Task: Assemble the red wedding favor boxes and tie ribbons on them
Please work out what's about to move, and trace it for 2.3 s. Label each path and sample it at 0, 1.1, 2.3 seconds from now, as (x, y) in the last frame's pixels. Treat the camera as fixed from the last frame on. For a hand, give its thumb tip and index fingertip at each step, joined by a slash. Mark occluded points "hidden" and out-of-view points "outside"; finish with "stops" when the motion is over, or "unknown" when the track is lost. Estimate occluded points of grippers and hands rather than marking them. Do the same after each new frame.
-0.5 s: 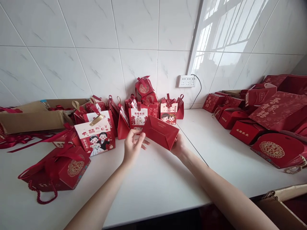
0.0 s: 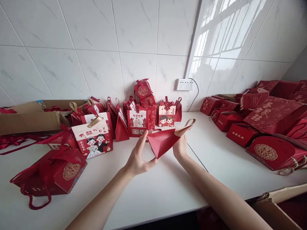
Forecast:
red favor box with cartoon couple faces and gold loop: (165, 140) (163, 139) outside
left hand: (157, 156)/(146, 130) (150, 141)/(146, 140) (164, 160)/(165, 160)
right hand: (178, 127)/(174, 128) (178, 122)/(169, 127) outside

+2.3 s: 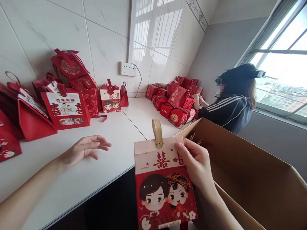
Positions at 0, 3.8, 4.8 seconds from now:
red favor box with white-dress bride, groom and gold loop: (7, 141) (72, 146) (77, 137)
left hand: (104, 142)/(106, 143) (70, 126)/(67, 133) (80, 125)/(71, 122)
right hand: (176, 142)/(176, 157) (115, 133)/(119, 125) (87, 123)/(87, 125)

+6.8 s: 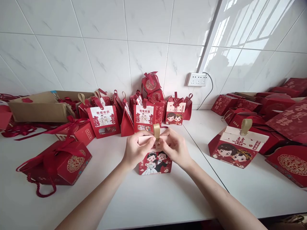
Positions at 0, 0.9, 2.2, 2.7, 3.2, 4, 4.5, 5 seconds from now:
red favor box with white-dress bride, groom and gold loop: (155, 157) (166, 133) (157, 126) (155, 128) (158, 138) (158, 135) (159, 131) (161, 133)
left hand: (155, 138)/(154, 140) (156, 145)/(146, 125) (147, 132)/(146, 130) (152, 140)/(147, 129) unknown
right hand: (159, 138)/(161, 143) (181, 126)/(184, 123) (169, 124)/(168, 127) (167, 128)/(167, 123) (169, 131)/(173, 127) (164, 132)/(162, 132) (173, 125)/(170, 126) (176, 125)/(174, 126)

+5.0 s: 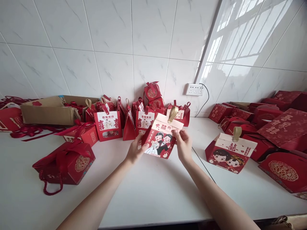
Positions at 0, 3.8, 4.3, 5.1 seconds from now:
red favor box with traditional wedding figures and red ribbon: hidden (109, 142) (110, 142) (152, 156)
left hand: (150, 143)/(150, 136) (177, 175)/(175, 162) (99, 121)/(93, 112) (152, 136)/(148, 131)

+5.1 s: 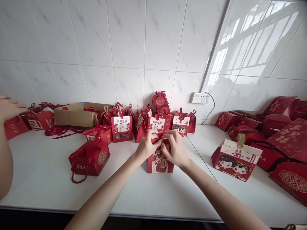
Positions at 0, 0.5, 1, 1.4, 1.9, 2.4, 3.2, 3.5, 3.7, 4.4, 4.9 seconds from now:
red favor box with traditional wedding figures and red ribbon: (160, 157) (162, 159) (163, 163) (162, 161) (163, 162) (163, 162) (163, 164) (164, 164) (164, 164) (164, 163) (161, 163)
left hand: (161, 138)/(157, 134) (162, 140)/(164, 140) (161, 144)/(168, 138) (162, 144)/(168, 137) (161, 144)/(167, 138) (162, 144)/(167, 138) (163, 146)/(159, 140) (163, 145)/(162, 145) (162, 145)/(162, 146) (164, 145)/(162, 149) (160, 145)/(160, 146)
right hand: (164, 143)/(162, 139) (166, 145)/(164, 139) (168, 145)/(166, 140) (168, 145)/(168, 142) (167, 145)/(168, 145) (166, 146)/(168, 144) (166, 145)/(169, 146) (168, 145)/(170, 146) (166, 146)/(170, 146) (167, 145)/(170, 146) (166, 145)/(168, 146)

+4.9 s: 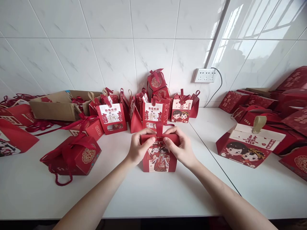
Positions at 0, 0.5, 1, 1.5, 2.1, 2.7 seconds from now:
red favor box with traditional wedding figures and red ribbon: (159, 155) (172, 130) (164, 129) (165, 132) (169, 133) (165, 125)
left hand: (156, 137)/(156, 139) (162, 142)/(154, 124) (159, 142)/(146, 123) (150, 128)/(152, 123) (152, 135)/(153, 123) (154, 133)/(155, 125)
right hand: (163, 137)/(166, 138) (189, 118)/(190, 121) (180, 123)/(177, 125) (176, 127)/(172, 125) (173, 128)/(171, 130) (177, 123)/(172, 123)

